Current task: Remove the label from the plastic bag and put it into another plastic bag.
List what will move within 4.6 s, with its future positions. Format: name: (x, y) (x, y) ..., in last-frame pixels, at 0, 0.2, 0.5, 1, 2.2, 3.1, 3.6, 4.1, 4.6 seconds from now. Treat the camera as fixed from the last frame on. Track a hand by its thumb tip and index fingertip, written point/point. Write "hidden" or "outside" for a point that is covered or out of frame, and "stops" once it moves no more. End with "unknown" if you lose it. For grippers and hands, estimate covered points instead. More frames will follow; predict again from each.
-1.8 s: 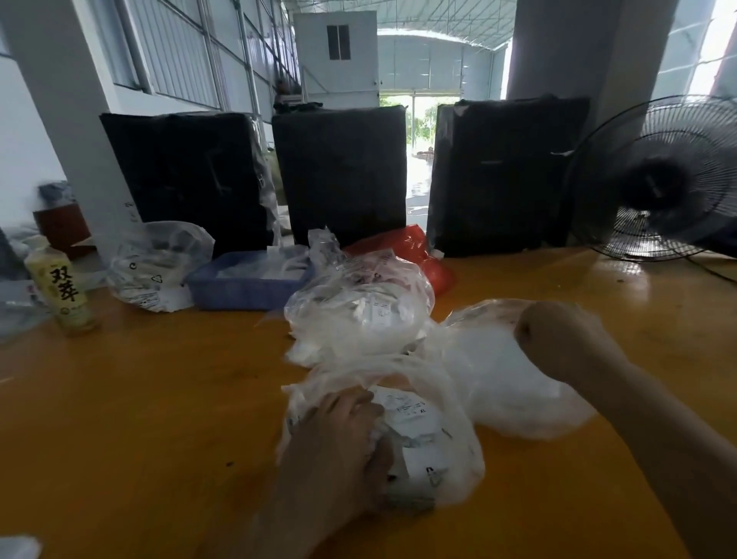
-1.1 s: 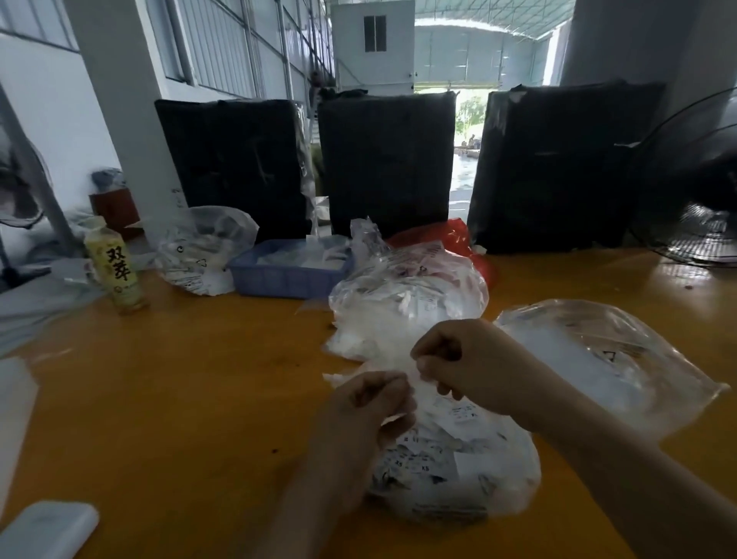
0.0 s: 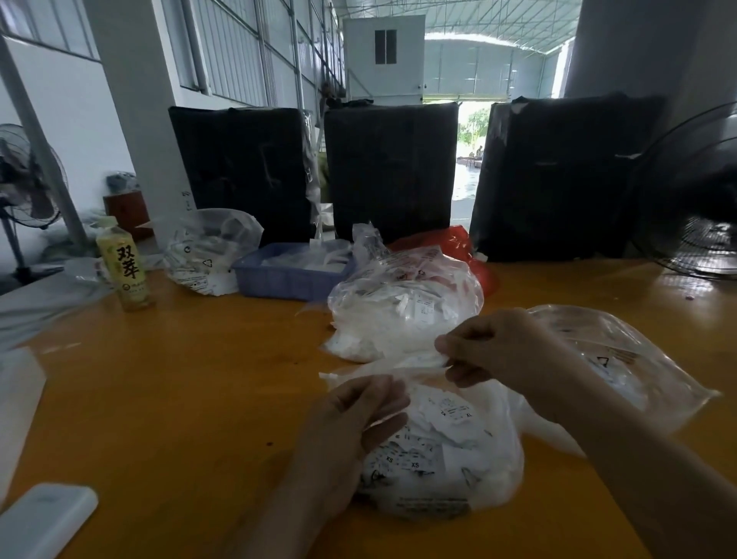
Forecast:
white printed label: (424, 361) (428, 360) (429, 343) (419, 352) (415, 371) (392, 407) hidden hidden hidden
small clear plastic pouch: (397, 372) (394, 370) (393, 372) (394, 375) (398, 388) (391, 404) hidden hidden hidden
left hand: (383, 381)/(397, 380) (383, 380)/(389, 371) (382, 383)/(391, 376) (391, 391)/(397, 377) (400, 389)/(406, 379) (387, 375)/(396, 366) (390, 387)/(411, 389) (384, 386)/(407, 387) (394, 391)/(414, 398)
right hand: (435, 341)/(440, 352) (438, 358)/(435, 335) (442, 343)/(436, 323) (430, 340)/(424, 337) (428, 348)/(413, 348) (398, 385)/(398, 369) (495, 278)/(497, 294) (559, 367)/(565, 375) (545, 357)/(563, 360)

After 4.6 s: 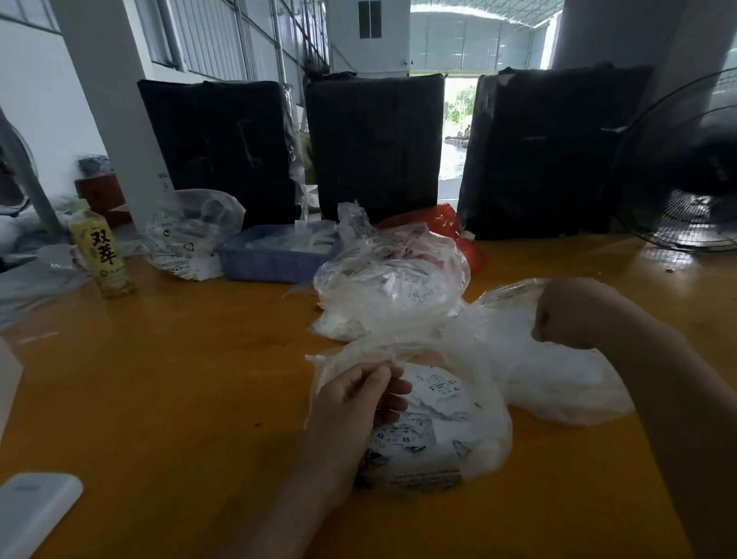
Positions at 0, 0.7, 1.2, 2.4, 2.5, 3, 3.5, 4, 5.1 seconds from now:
small clear plastic pouch: hidden (393, 361) (367, 350) (377, 362) (378, 360) (379, 351) (376, 351) (376, 348) (386, 362)
white printed label: hidden hidden hidden hidden hidden (409, 350) (420, 329) (412, 313) (402, 350)
left hand: (381, 367)/(402, 374) (378, 353)/(398, 355) (371, 354)/(384, 356) (370, 365)/(367, 359) (374, 362)/(371, 355) (371, 361)/(372, 352) (371, 361)/(372, 354) (371, 360)/(376, 350) (380, 362)/(386, 351)
right hand: (531, 330)/(549, 332) (401, 343)/(408, 369) (553, 327)/(553, 330) (442, 381)/(442, 371) (444, 392)/(447, 388) (416, 347)/(413, 344) (419, 326)/(418, 314) (408, 314)/(408, 314) (395, 350)/(390, 329)

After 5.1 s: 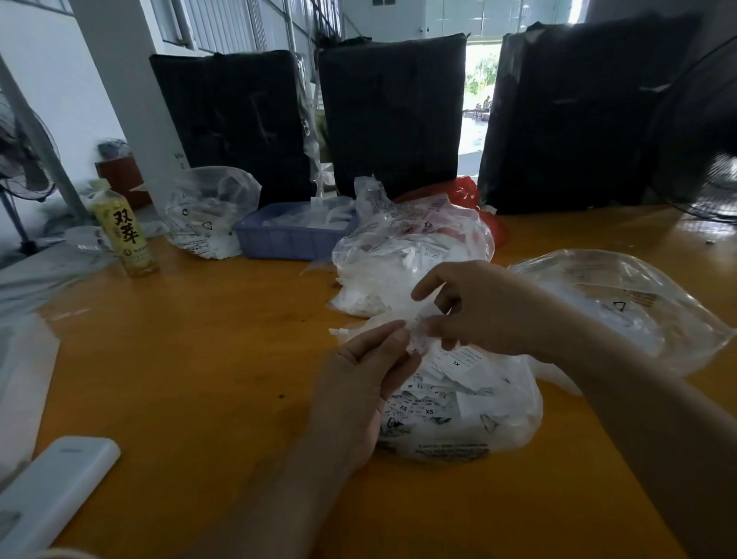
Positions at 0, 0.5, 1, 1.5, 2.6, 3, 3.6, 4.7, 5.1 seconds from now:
white printed label: (424, 323) (430, 292) (416, 305) (419, 303) (423, 326) (421, 320) (423, 321) (422, 327) (411, 344)
right hand: (417, 323)/(411, 301) (441, 291)/(438, 268) (427, 299)/(429, 293) (429, 295)/(431, 291) (432, 316)/(432, 312) (432, 309)/(432, 306) (435, 311)/(436, 306) (431, 313)/(429, 313) (408, 313)/(413, 312)

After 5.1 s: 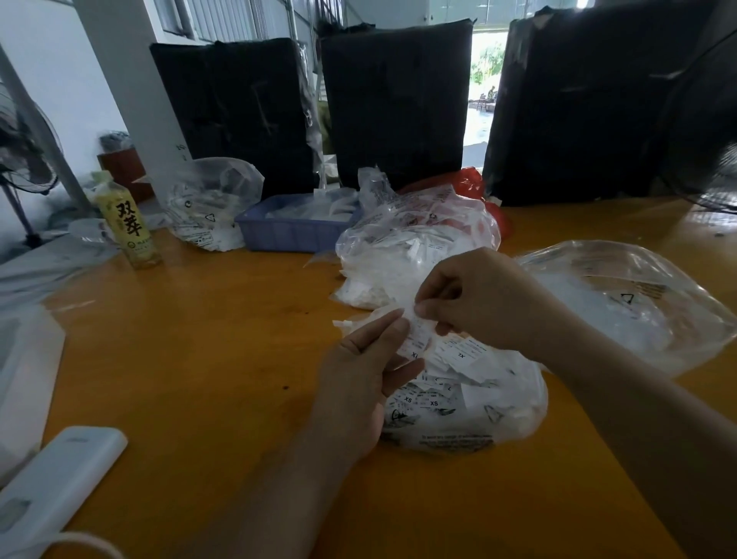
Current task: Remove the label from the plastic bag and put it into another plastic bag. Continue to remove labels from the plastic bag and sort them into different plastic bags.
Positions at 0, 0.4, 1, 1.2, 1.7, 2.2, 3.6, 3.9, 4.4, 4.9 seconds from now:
small clear plastic pouch: hidden hidden hidden hidden hidden hidden hidden hidden (613, 301) (443, 362)
left hand: (406, 326)/(410, 310) (400, 318)/(405, 307) (435, 338)/(437, 347) (435, 341)/(433, 353) (405, 249)/(395, 271) (411, 261)/(397, 244) (411, 342)/(414, 337) (437, 369)/(447, 348) (414, 342)/(432, 347) (438, 346)/(436, 338)
right hand: (413, 304)/(419, 304) (414, 322)/(414, 319) (453, 225)/(454, 227) (437, 259)/(443, 261) (437, 251)/(452, 256) (448, 237)/(442, 245) (590, 327)/(585, 312) (594, 320)/(594, 321) (612, 296)/(625, 310) (450, 348)/(447, 359)

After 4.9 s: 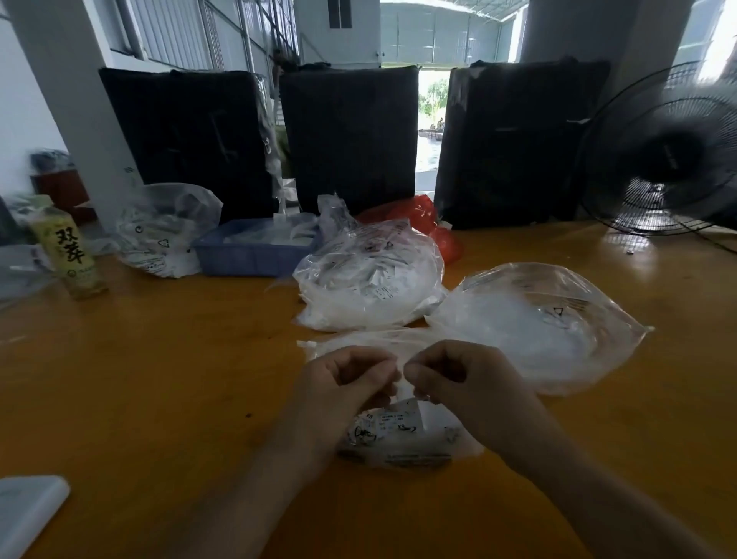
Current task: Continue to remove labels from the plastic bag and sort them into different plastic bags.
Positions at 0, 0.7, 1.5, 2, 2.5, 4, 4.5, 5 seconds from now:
small clear plastic pouch: (402, 378) (370, 366) (377, 371) (385, 371) (388, 381) (396, 391) (392, 387) (375, 360)
white XL size label: hidden (391, 388) (435, 361) (427, 383) (424, 383) (427, 388) (405, 383) (377, 360)
left hand: (396, 363)/(395, 356) (361, 363)/(355, 356) (368, 365)/(364, 360) (370, 365)/(370, 359) (387, 368)/(381, 361) (396, 380)/(392, 370) (393, 375)/(388, 364) (375, 359)/(369, 342)
right hand: (408, 364)/(405, 375) (404, 371)/(396, 347) (433, 350)/(442, 319) (424, 364)/(415, 343) (425, 365)/(408, 347) (406, 381)/(401, 348) (408, 371)/(415, 350) (388, 348)/(389, 331)

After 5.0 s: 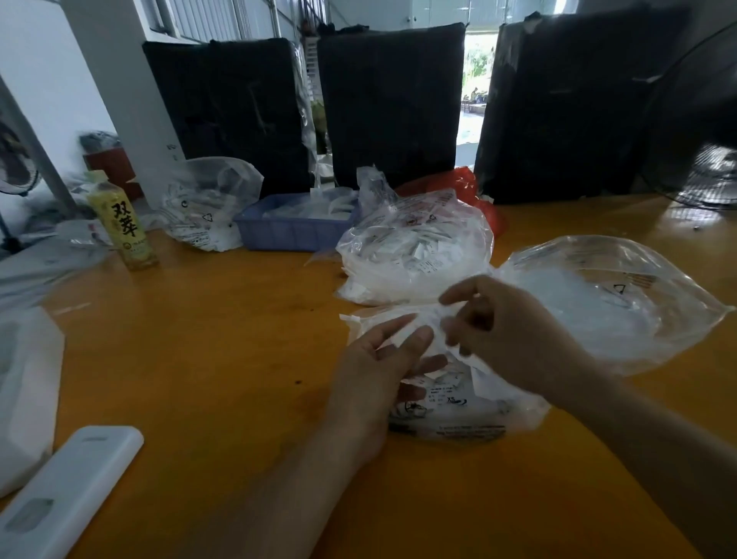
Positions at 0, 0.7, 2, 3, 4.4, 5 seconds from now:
small clear plastic pouch: (427, 332) (433, 257) stops
white XL size label: (430, 332) (433, 257) stops
small clear plastic pouch: hidden hidden (431, 353) (441, 349) (446, 360) (445, 359)
white S size label: hidden hidden hidden (493, 315) (468, 354) (468, 353)
left hand: (429, 330)/(419, 314) (400, 325)/(421, 334) (421, 344)/(425, 332) (430, 347)/(433, 335) (446, 353)/(445, 340) (438, 342)/(433, 341)
right hand: (440, 321)/(441, 303) (587, 300)/(599, 304) (468, 335)/(461, 331) (494, 320)/(491, 310) (474, 333)/(449, 324) (478, 333)/(457, 324)

